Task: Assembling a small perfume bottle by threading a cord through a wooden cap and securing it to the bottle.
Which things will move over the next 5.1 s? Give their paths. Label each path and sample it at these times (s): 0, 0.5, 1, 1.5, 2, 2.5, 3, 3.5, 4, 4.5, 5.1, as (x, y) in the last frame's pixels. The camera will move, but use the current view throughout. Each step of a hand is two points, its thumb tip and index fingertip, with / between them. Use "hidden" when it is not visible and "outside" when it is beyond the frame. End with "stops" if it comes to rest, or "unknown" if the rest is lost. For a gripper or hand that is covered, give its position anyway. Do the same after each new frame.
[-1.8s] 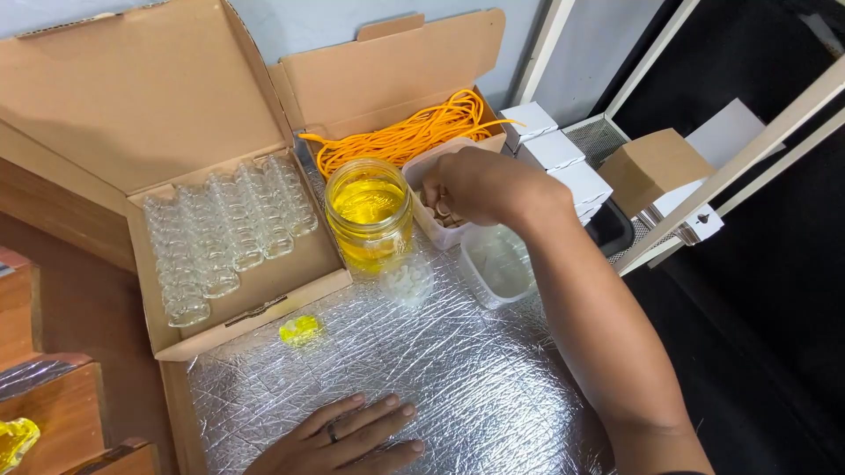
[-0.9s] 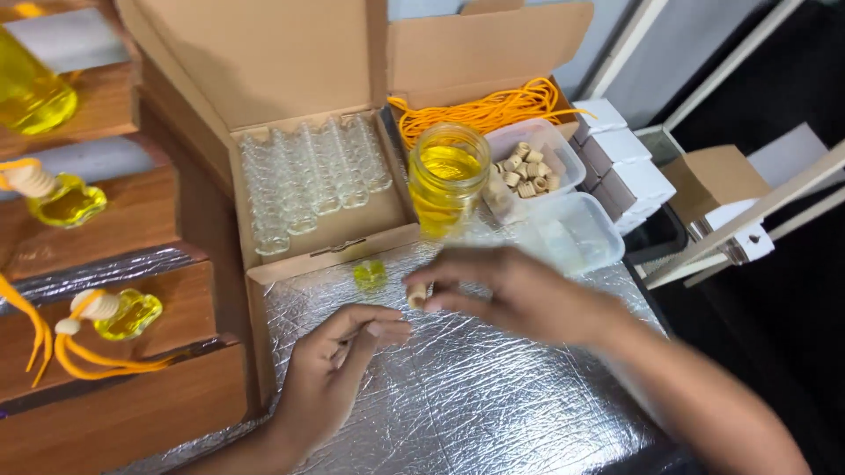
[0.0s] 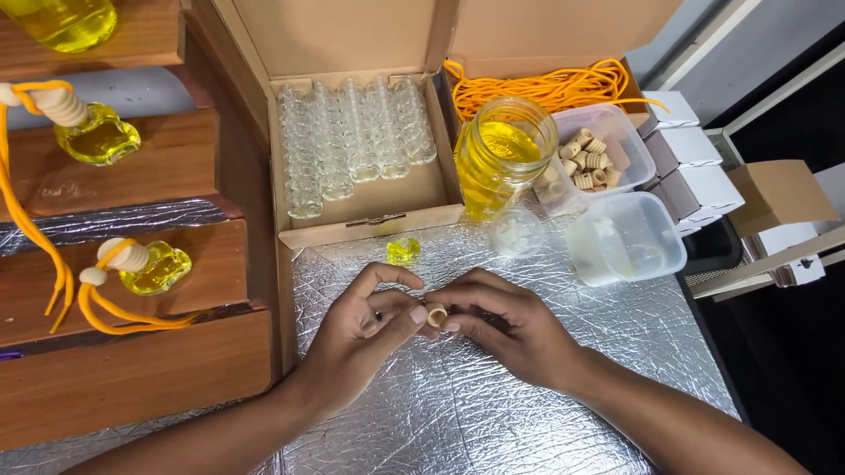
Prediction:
left hand: (423, 316)/(423, 292) (431, 333)/(424, 303) (429, 335)/(418, 291) (427, 330)/(415, 292) (430, 329)/(427, 293) (433, 327)/(434, 301) (434, 320)/(430, 298) (430, 326)/(436, 339) (420, 323)/(431, 317) (423, 332)/(429, 323) (422, 335)/(426, 326)
right hand: (449, 328)/(430, 293) (444, 337)/(430, 301) (441, 340)/(431, 307) (439, 343)/(431, 314) (440, 344)/(437, 308) (441, 332)/(440, 299) (446, 336)/(446, 317) (464, 336)/(457, 320) (580, 226)/(574, 246) (480, 61)/(452, 78) (560, 56)/(565, 41)

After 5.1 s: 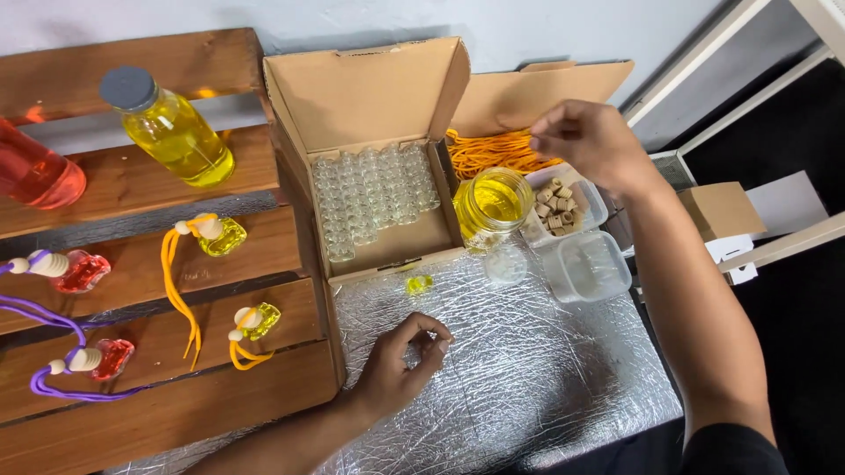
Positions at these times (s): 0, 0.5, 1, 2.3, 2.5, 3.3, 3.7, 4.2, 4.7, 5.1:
ribbed wooden cap: hidden hidden (449, 336) (444, 319) (446, 321) (451, 327) stops
orange cord: hidden (526, 257) (469, 421) (483, 404) (487, 406) (495, 403) (487, 385) stops
left hand: (445, 349)/(447, 342) (454, 360)/(456, 348) (450, 349)/(450, 335) (442, 325)/(444, 316) (444, 327)/(446, 318) (452, 338)/(449, 321) (457, 341)/(449, 323) stops
right hand: (533, 146)/(536, 136) (536, 328)/(530, 316) (475, 433)/(465, 430) (476, 330)/(483, 335) (476, 332)/(484, 334) (460, 328)/(465, 327) (447, 325)/(439, 323) stops

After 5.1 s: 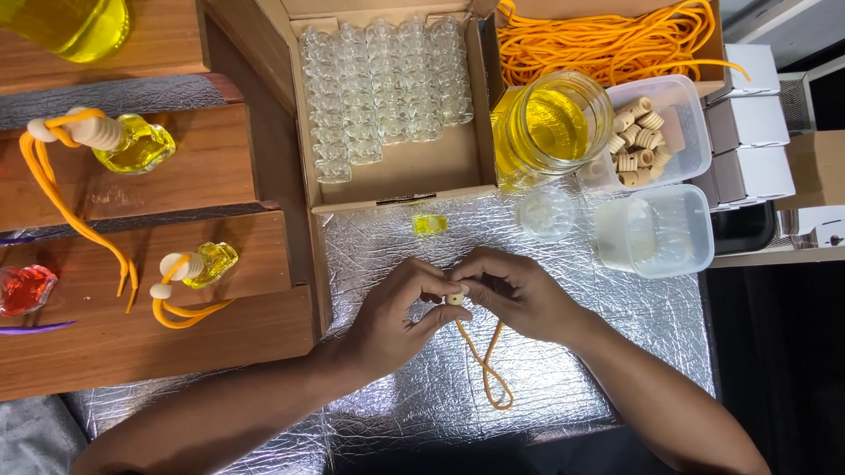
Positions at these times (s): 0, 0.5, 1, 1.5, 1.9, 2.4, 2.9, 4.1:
ribbed wooden cap: (454, 298) (454, 299) (453, 298) (453, 287) (455, 276) (457, 274) (456, 277) (459, 285)
orange cord: (486, 369) (490, 374) (490, 373) (480, 371) (474, 366) (474, 363) (471, 363) (484, 352)
left hand: (467, 309)/(458, 292) (465, 310)/(458, 294) (466, 310)/(456, 293) (456, 296)/(459, 278) (438, 278)/(445, 270) (446, 285)/(448, 275) (441, 278)/(442, 278) (443, 281)/(448, 274)
right hand: (458, 284)/(445, 281) (456, 287)/(444, 286) (461, 283)/(452, 284) (465, 282)/(454, 281) (471, 275)/(465, 278) (471, 272)/(468, 276) (471, 273)/(468, 277) (462, 294)/(454, 274)

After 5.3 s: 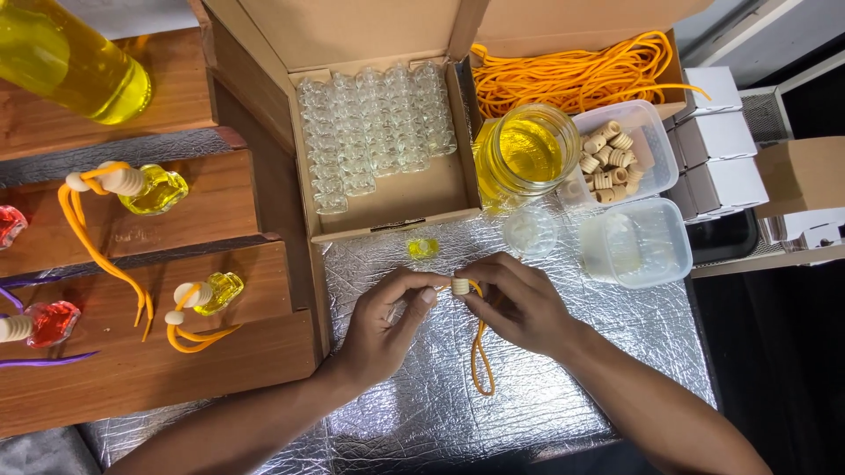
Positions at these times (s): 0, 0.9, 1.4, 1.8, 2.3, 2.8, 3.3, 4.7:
ribbed wooden cap: (459, 286) (462, 280) (464, 277) (467, 277) (469, 276) (470, 277) (471, 275) (477, 274)
orange cord: (477, 350) (472, 340) (473, 337) (473, 334) (476, 333) (478, 329) (479, 328) (493, 320)
left hand: (426, 292)/(448, 278) (425, 306)/(448, 279) (427, 309)/(448, 276) (426, 309)/(449, 275) (430, 315)/(452, 274) (446, 326)/(455, 270) (453, 336)/(456, 268) (459, 357)/(459, 274)
right hand: (463, 293)/(455, 272) (465, 287)/(459, 264) (469, 284)/(463, 260) (471, 283)/(466, 261) (472, 283)/(468, 259) (474, 289)/(472, 264) (475, 289)/(473, 261) (480, 287)/(477, 260)

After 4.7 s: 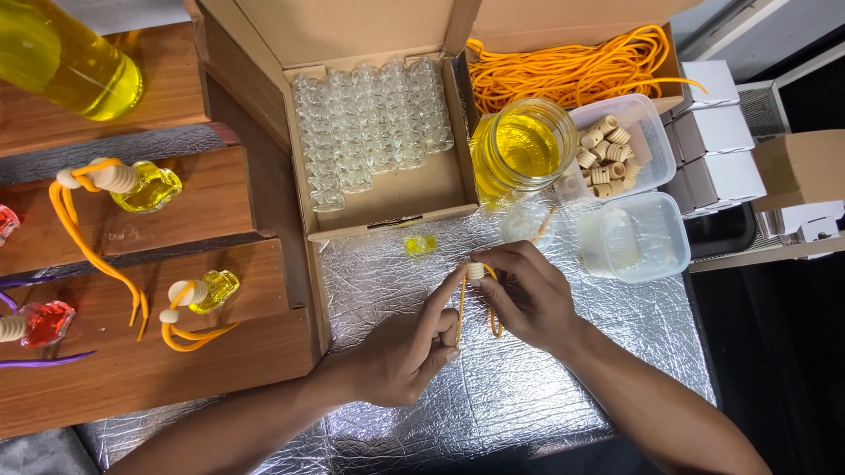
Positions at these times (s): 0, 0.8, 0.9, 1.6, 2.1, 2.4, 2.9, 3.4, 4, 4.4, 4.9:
ribbed wooden cap: (475, 270) (485, 260) (486, 260) (440, 306) (421, 284) (433, 303) (422, 281) (444, 310) (461, 282) (465, 274) (470, 269)
orange cord: (492, 317) (495, 301) (495, 301) (468, 313) (451, 323) (459, 325) (449, 349) (430, 362) (450, 350) (460, 347) (471, 330)
left hand: (458, 354)/(458, 270) (464, 363)/(468, 276) (463, 362)/(459, 271) (442, 308)/(451, 295) (426, 290)/(431, 284) (433, 310)/(439, 298) (424, 292)/(429, 282) (446, 315)/(448, 305) (433, 304)/(449, 281) (436, 306)/(453, 272) (437, 312)/(454, 268)
right hand: (479, 283)/(476, 257) (488, 272)/(489, 246) (487, 273)/(489, 246) (450, 311)/(441, 299) (443, 376)/(442, 379) (468, 293)/(463, 285) (436, 376)/(469, 378) (443, 338)/(449, 295) (462, 297)/(465, 272) (467, 290)/(468, 262) (475, 283)/(476, 257)

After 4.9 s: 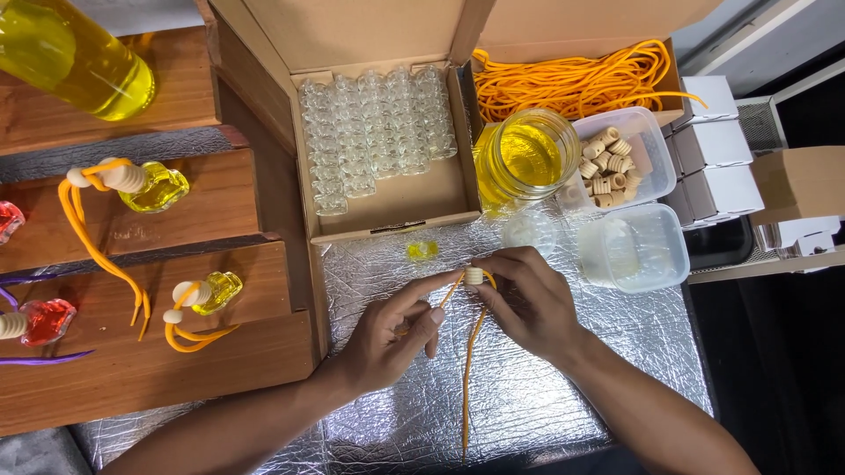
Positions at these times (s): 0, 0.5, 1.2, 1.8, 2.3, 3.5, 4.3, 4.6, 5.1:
ribbed wooden cap: (473, 276) (479, 270) (483, 265) (468, 283) (442, 313) (442, 322) (459, 292) (462, 281) (471, 274)
orange cord: (473, 336) (480, 323) (485, 315) (477, 332) (471, 353) (444, 371) (430, 357) (426, 347) (463, 336)
left hand: (439, 317)/(456, 274) (440, 323)/(458, 274) (441, 327)/(457, 277) (423, 304)/(433, 313) (426, 303)/(441, 297) (432, 318)/(442, 287) (444, 315)/(452, 292) (444, 315)/(465, 310) (454, 360)/(458, 390)
right hand: (477, 290)/(479, 263) (481, 284)/(484, 258) (486, 276)/(489, 252) (469, 290)/(470, 268) (451, 314)/(441, 298) (447, 332)/(442, 314) (454, 306)/(451, 281) (457, 294)/(452, 266) (469, 280)/(464, 257)

